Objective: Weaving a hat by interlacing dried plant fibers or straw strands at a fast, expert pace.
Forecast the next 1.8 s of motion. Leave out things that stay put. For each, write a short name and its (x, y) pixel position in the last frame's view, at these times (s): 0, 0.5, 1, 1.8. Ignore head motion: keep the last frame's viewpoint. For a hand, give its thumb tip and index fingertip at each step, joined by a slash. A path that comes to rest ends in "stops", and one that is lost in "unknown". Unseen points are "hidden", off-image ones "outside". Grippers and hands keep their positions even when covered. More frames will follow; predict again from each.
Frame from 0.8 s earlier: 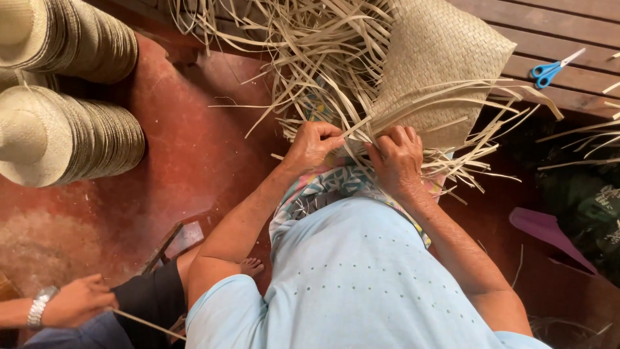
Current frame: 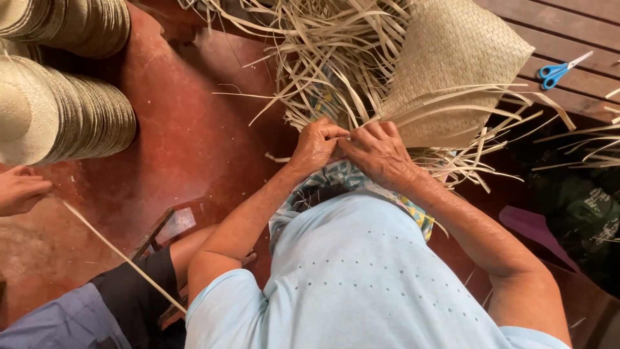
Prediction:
right hand: (347, 150)/(342, 139) (348, 148)/(346, 140) (356, 119)/(363, 124) (367, 124)/(372, 128)

